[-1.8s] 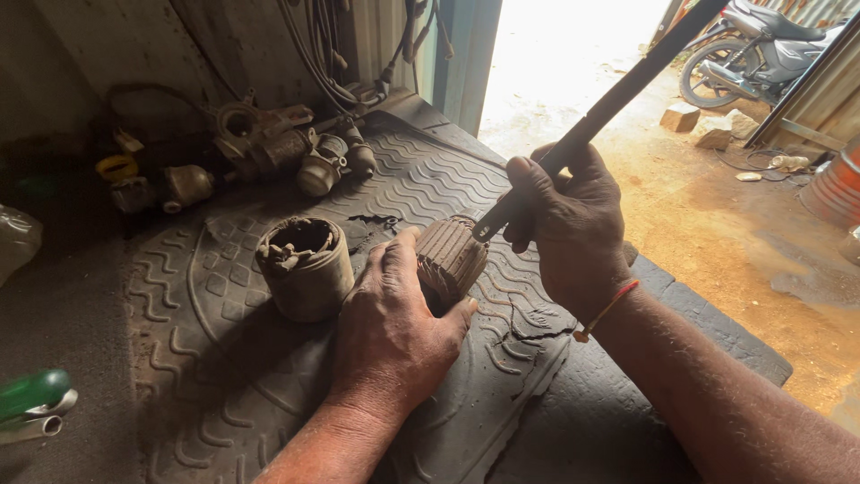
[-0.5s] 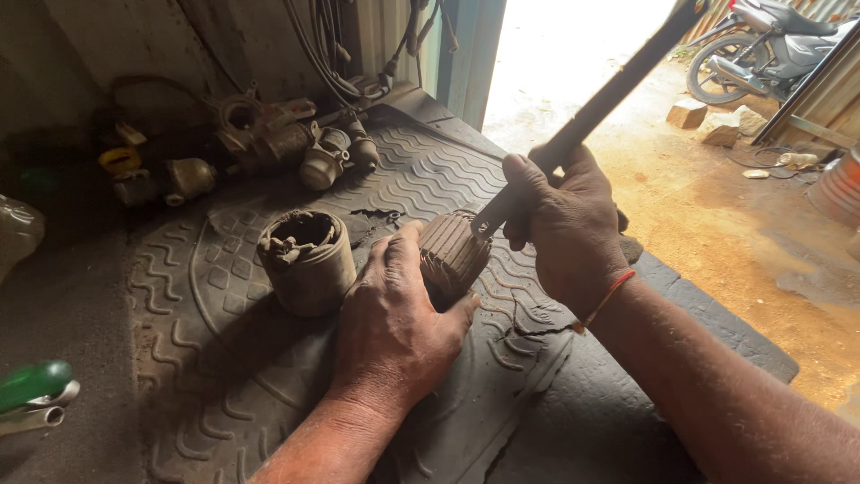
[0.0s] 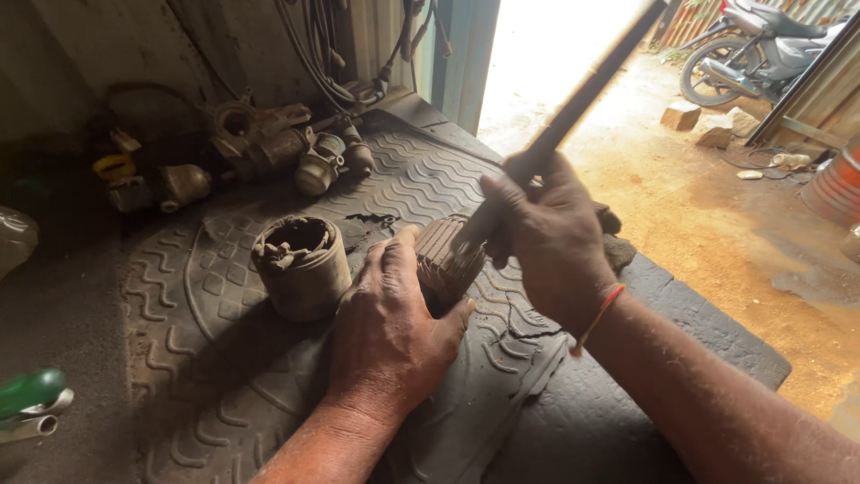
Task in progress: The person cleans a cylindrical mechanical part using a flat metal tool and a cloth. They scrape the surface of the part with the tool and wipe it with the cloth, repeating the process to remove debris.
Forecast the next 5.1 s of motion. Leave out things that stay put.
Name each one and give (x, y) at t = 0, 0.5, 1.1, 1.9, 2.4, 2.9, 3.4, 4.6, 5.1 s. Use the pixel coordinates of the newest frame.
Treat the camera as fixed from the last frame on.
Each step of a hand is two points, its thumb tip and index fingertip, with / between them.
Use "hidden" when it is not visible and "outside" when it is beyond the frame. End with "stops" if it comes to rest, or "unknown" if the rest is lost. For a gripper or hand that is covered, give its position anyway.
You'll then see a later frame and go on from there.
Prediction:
ribbed cylindrical motor armature: (446, 258) (447, 260) (448, 259) (443, 261) (464, 257) (496, 238) (481, 229) (465, 221) (464, 222)
flat metal hacksaw blade: (563, 124) (571, 127) (573, 119) (577, 136) (626, 125) (684, 142) (671, 145) (637, 114) (635, 110)
left hand: (471, 302)/(408, 223) (472, 301)/(412, 223) (470, 305)/(412, 227) (474, 312)/(389, 240) (472, 305)/(426, 224) (500, 288)/(469, 202) (493, 268)/(452, 200) (483, 247)/(427, 196) (485, 246)/(428, 204)
right hand: (495, 175)/(504, 167) (500, 175)/(510, 161) (498, 175)/(508, 157) (521, 174)/(525, 154) (552, 163)/(564, 145) (601, 184)/(616, 163) (558, 187)/(558, 183) (526, 168)/(521, 168) (516, 174)/(511, 175)

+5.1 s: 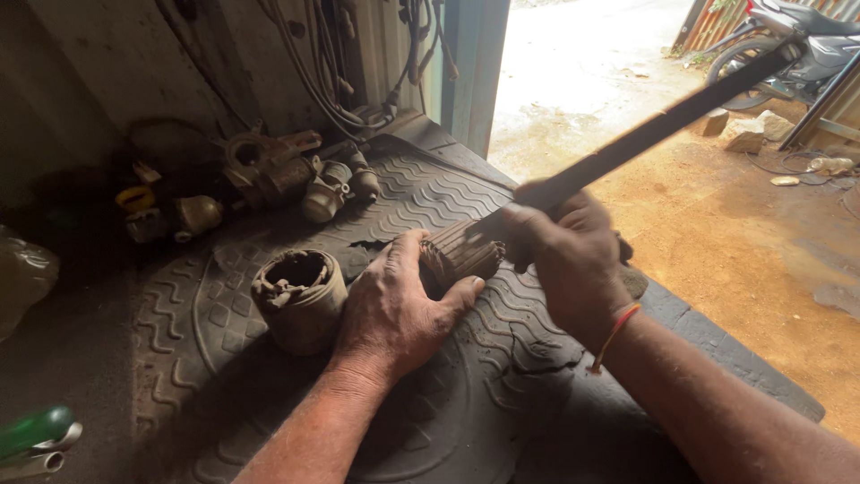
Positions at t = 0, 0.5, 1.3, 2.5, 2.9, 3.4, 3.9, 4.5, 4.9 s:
ribbed cylindrical motor armature: (460, 257) (456, 258) (463, 260) (460, 263) (462, 265) (463, 269) (473, 268) stops
flat metal hacksaw blade: (632, 144) (620, 155) (634, 162) (617, 164) (612, 163) (608, 156) (629, 162) (625, 160) (610, 153)
left hand: (480, 283)/(424, 237) (481, 285)/(422, 232) (483, 294)/(427, 237) (489, 304)/(416, 224) (480, 308)/(434, 239) (472, 315)/(435, 238) (473, 316)/(439, 237) stops

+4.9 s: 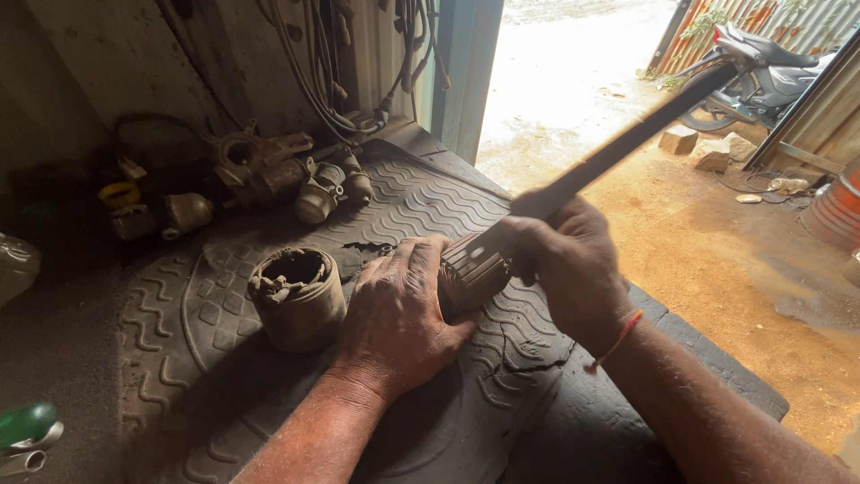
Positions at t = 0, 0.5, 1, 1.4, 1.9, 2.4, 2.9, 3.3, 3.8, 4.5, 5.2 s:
flat metal hacksaw blade: (602, 161) (619, 165) (600, 162) (617, 153) (627, 160) (628, 149) (613, 155) (620, 144) (623, 161) (680, 154) (643, 158)
left hand: (474, 314)/(442, 239) (478, 312)/(446, 240) (498, 316)/(431, 235) (491, 323)/(448, 248) (482, 316)/(451, 242) (481, 309)/(444, 238) (482, 309)/(443, 240) (485, 322)/(451, 242) (493, 313)/(441, 252) (496, 318)/(440, 247) (489, 312)/(438, 234)
right hand: (519, 216)/(512, 215) (522, 213)/(515, 218) (515, 217)/(508, 215) (522, 216)/(519, 216) (521, 216)/(516, 216) (519, 216)/(515, 214) (519, 219)/(516, 211) (517, 218)/(513, 212) (523, 214)/(518, 215) (561, 192)/(555, 192) (543, 209)/(539, 209)

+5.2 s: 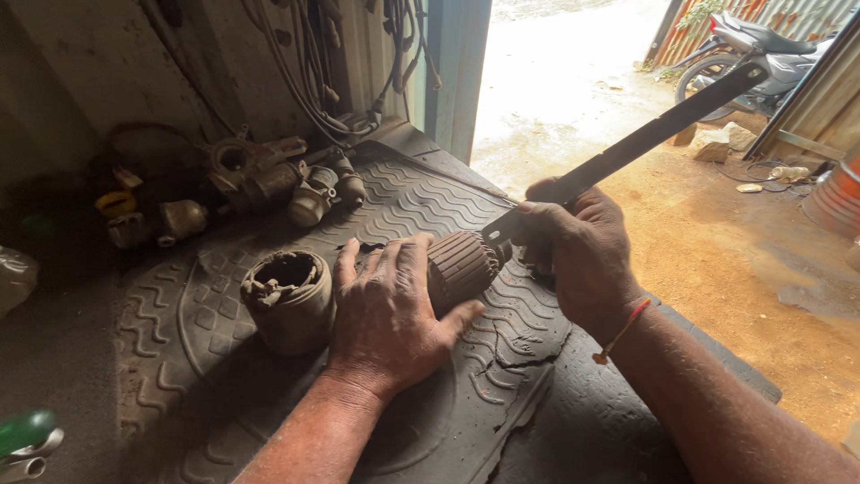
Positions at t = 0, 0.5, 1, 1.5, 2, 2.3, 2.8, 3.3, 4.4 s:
flat metal hacksaw blade: (623, 152) (624, 142) (606, 162) (598, 141) (613, 152) (610, 161) (605, 163) (613, 152) (594, 164)
left hand: (478, 309)/(425, 234) (477, 310)/(430, 238) (478, 305)/(434, 241) stops
right hand: (528, 206)/(524, 206) (513, 212)/(510, 210) (511, 213)/(506, 216) (498, 222)/(494, 213) (502, 214)/(497, 209) (506, 214)/(501, 210) (509, 213)/(498, 217) (508, 215)/(506, 226) (495, 223)/(488, 227)

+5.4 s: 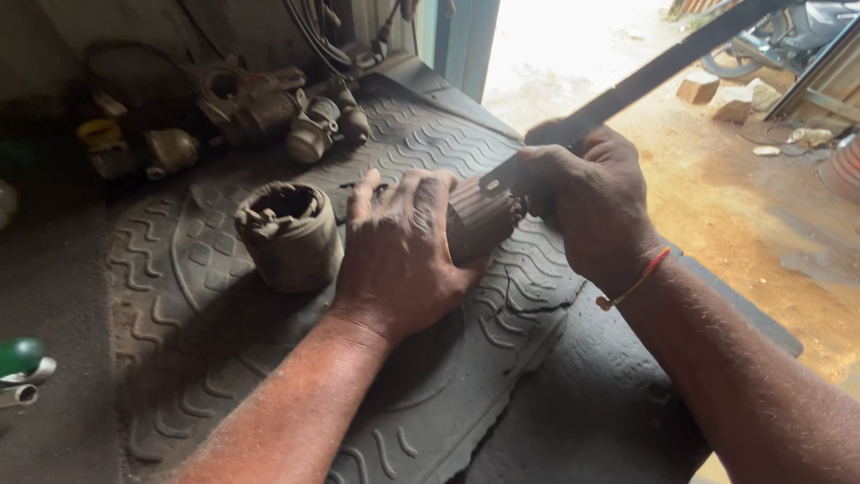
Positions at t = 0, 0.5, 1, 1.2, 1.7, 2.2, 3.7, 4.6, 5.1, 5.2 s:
ribbed cylindrical motor armature: (478, 218) (482, 218) (480, 207) (478, 201) (475, 196) (470, 193) stops
flat metal hacksaw blade: (632, 89) (600, 107) (547, 26) (561, 29) (569, 39) (557, 52) (542, 62) (556, 50) (543, 57) (543, 56)
left hand: (486, 249)/(450, 177) (494, 245)/(452, 178) (492, 253)/(454, 172) (497, 249)/(451, 163) (494, 235)/(445, 169) (494, 226)/(444, 169) (493, 224)/(439, 171) (488, 229)/(446, 159) stops
right hand: (523, 147)/(515, 152) (529, 152)/(519, 154) (520, 62)/(517, 81) (521, 93)/(516, 94) (527, 108)/(514, 99) (497, 114)/(494, 116) (482, 120)/(485, 126) (497, 113)/(497, 116) (478, 123)/(480, 128) (475, 124)/(478, 129)

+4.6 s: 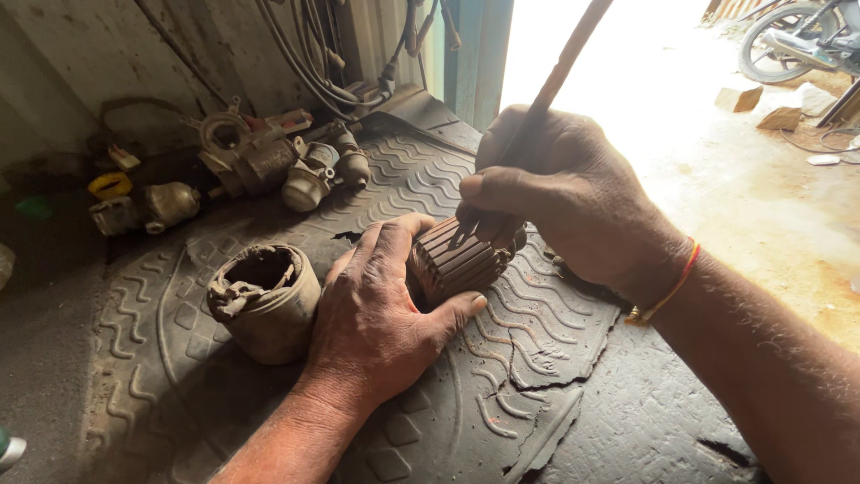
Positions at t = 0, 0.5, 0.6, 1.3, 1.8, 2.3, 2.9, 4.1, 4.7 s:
flat metal hacksaw blade: (540, 106) (526, 114) (526, 113) (569, 86) (526, 113) (569, 89) (535, 102) (558, 96) (527, 115)
right hand: (474, 180)/(478, 180) (452, 192)/(459, 194) (449, 194)/(456, 195) (496, 160)/(505, 168) (449, 202)/(460, 206) (490, 167)/(501, 174) (468, 190)/(482, 195) (487, 165)/(501, 171) (447, 195)/(461, 202)

